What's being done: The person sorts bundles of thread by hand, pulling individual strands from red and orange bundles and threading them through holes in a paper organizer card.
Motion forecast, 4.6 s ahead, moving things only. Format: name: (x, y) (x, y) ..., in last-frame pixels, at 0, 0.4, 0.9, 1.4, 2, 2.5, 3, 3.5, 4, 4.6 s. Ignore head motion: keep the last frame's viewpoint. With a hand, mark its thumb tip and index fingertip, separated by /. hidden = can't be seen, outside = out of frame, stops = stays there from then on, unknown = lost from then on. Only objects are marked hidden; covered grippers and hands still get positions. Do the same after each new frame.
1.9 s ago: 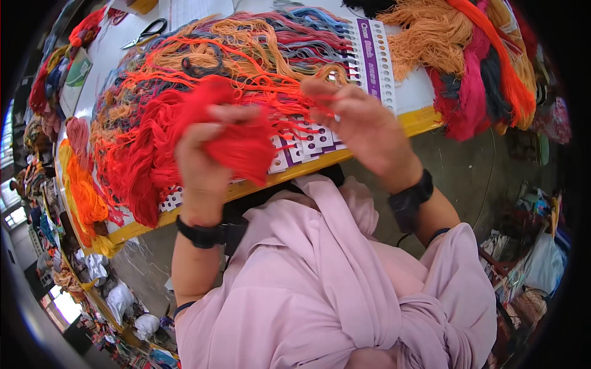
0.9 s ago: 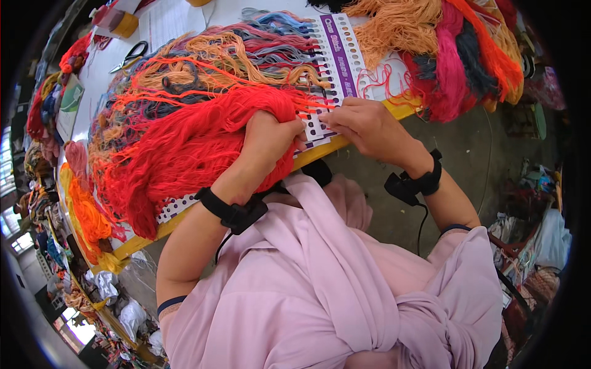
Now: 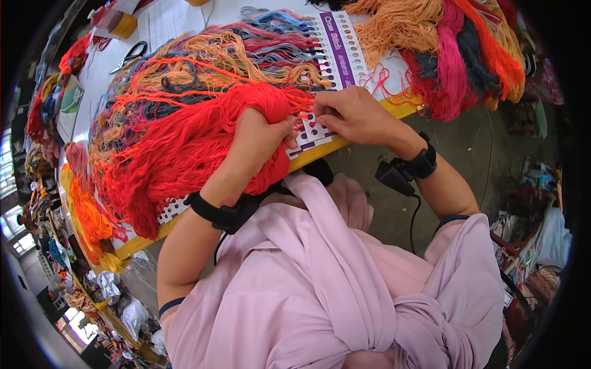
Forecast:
red thread bundle: (203, 140) (202, 141) (204, 140) (208, 139) (150, 140) (190, 143) (192, 142) (186, 142) (151, 144) (206, 128)
left hand: (295, 123)/(296, 123) (297, 128)/(296, 126) (288, 125)/(292, 125) (308, 133)/(308, 132) (173, 109)/(200, 96) (245, 109)/(263, 97) (265, 124)/(259, 95) (240, 130)/(256, 112) (88, 137)/(98, 107) (309, 119)/(314, 115)
right hand: (324, 119)/(325, 116) (321, 119)/(324, 115) (321, 123)/(324, 117) (325, 125)/(324, 122) (308, 125)/(310, 125) (272, 125)/(275, 129) (276, 124)/(276, 127) (297, 119)/(295, 123) (535, 116)/(537, 126) (332, 115)/(336, 113)

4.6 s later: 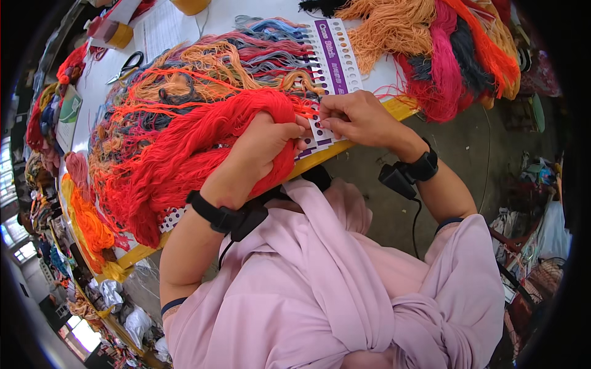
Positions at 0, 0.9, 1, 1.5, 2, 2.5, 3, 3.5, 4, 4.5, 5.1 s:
red thread bundle: (203, 138) (202, 144) (202, 144) (138, 167) (187, 152) (187, 152) (165, 152) (208, 142) stops
left hand: (304, 126)/(309, 122) (302, 119)/(302, 119) (308, 122)/(307, 122) (97, 147)/(103, 137) (243, 111)/(269, 103) (254, 124)/(262, 109) (144, 114)/(160, 102) (317, 126)/(323, 122) (329, 124)/(328, 124) (308, 112)/(308, 112) (319, 117)/(320, 111)
right hand: (326, 121)/(331, 119) (326, 127)/(331, 123) (325, 127)/(330, 124) (327, 122)/(328, 122) (276, 134)/(278, 132) (284, 123)/(282, 128) (506, 87)/(504, 80) (340, 118)/(344, 117) (342, 118)/(344, 117) (338, 126)/(343, 122) (343, 116)/(345, 116)

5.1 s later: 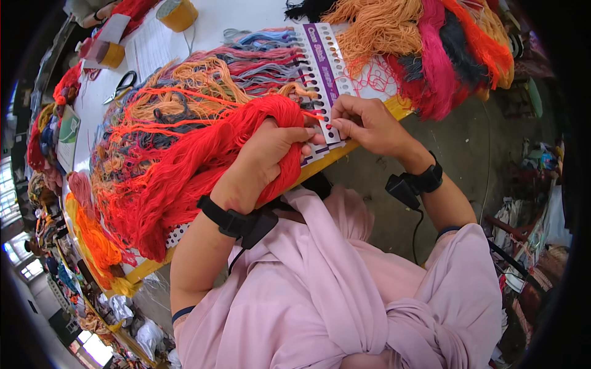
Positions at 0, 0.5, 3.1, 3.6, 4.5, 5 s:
red thread bundle: (208, 155) (210, 155) (221, 313) (173, 302) (192, 282) (190, 285)
left hand: (313, 128)/(314, 121) (316, 126)/(315, 125) (207, 347)/(207, 337) outside/(134, 346) (199, 293)/(172, 273) (169, 317)/(149, 308)
right hand: (337, 124)/(340, 123) (334, 128)/(336, 124) (222, 320)/(214, 315) (165, 319)/(171, 314) (179, 306)/(161, 296) (158, 297)/(172, 293)

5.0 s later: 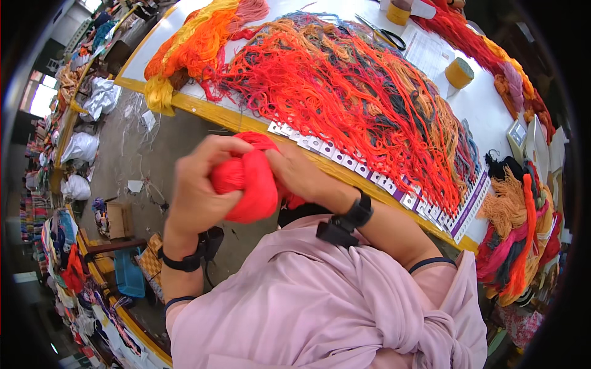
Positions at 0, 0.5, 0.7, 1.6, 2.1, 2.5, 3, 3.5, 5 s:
red thread bundle: (248, 180) (183, 144) (441, 82) (508, 231) (516, 219) stops
orange thread bundle: (160, 57) (160, 57) (160, 57) (160, 57) (160, 57) (160, 57) (160, 57) (160, 57) (113, 42)
yellow thread bundle: (175, 48) (175, 48) (175, 48) (175, 48) (175, 48) outside (198, 4) (188, 25) (182, 41)
right hand: (257, 153)/(259, 168) (276, 249)/(347, 70) (523, 229)/(519, 138) (529, 213)/(542, 212) (533, 192)/(544, 189) (515, 155)/(523, 142) (497, 167)/(503, 155) (493, 160)/(498, 147) (272, 44)/(268, 35)

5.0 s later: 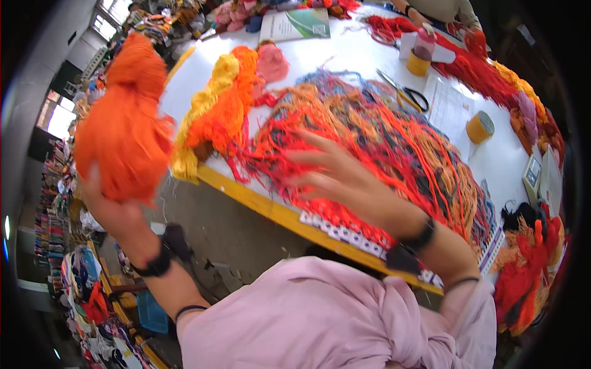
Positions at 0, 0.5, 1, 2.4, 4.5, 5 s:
orange thread bundle: (125, 129) (252, 246) (292, 287) (282, 301) (185, 111) (220, 139)
left hand: (101, 165)/(91, 146) (248, 249)/(217, 217) (242, 243)/(241, 229) (172, 247)/(172, 226) (128, 62)/(141, 48) (226, 97)/(239, 95)
right hand: (313, 178)/(302, 144) (253, 261)/(246, 224) (278, 267)/(280, 248) (265, 288)/(246, 268) (350, 205)/(347, 193) (317, 222)/(304, 224)

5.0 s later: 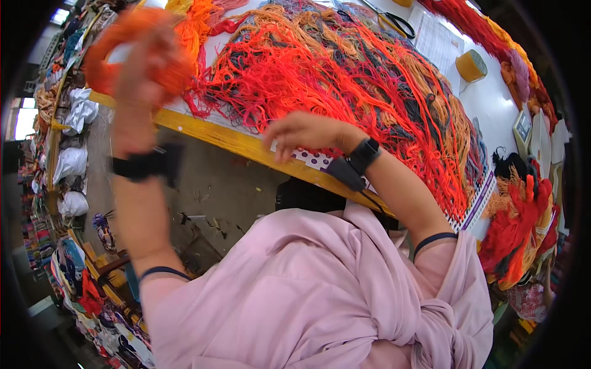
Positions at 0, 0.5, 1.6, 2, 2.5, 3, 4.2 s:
orange thread bundle: (139, 55) (187, 96) (187, 98) (187, 96) (185, 100) (178, 98) (110, 229)
left hand: (162, 24)/(178, 22) (227, 106)/(246, 100) (238, 129)/(241, 110) (230, 121)/(242, 107) (193, 113)/(228, 94) (178, 118)/(229, 102) (44, 256)/(62, 171)
right hand: (286, 154)/(271, 158) (257, 107)/(257, 108) (271, 107)/(265, 116) (267, 112)/(262, 125) (244, 133)/(249, 127) (244, 39)/(239, 47) (130, 153)/(133, 146)

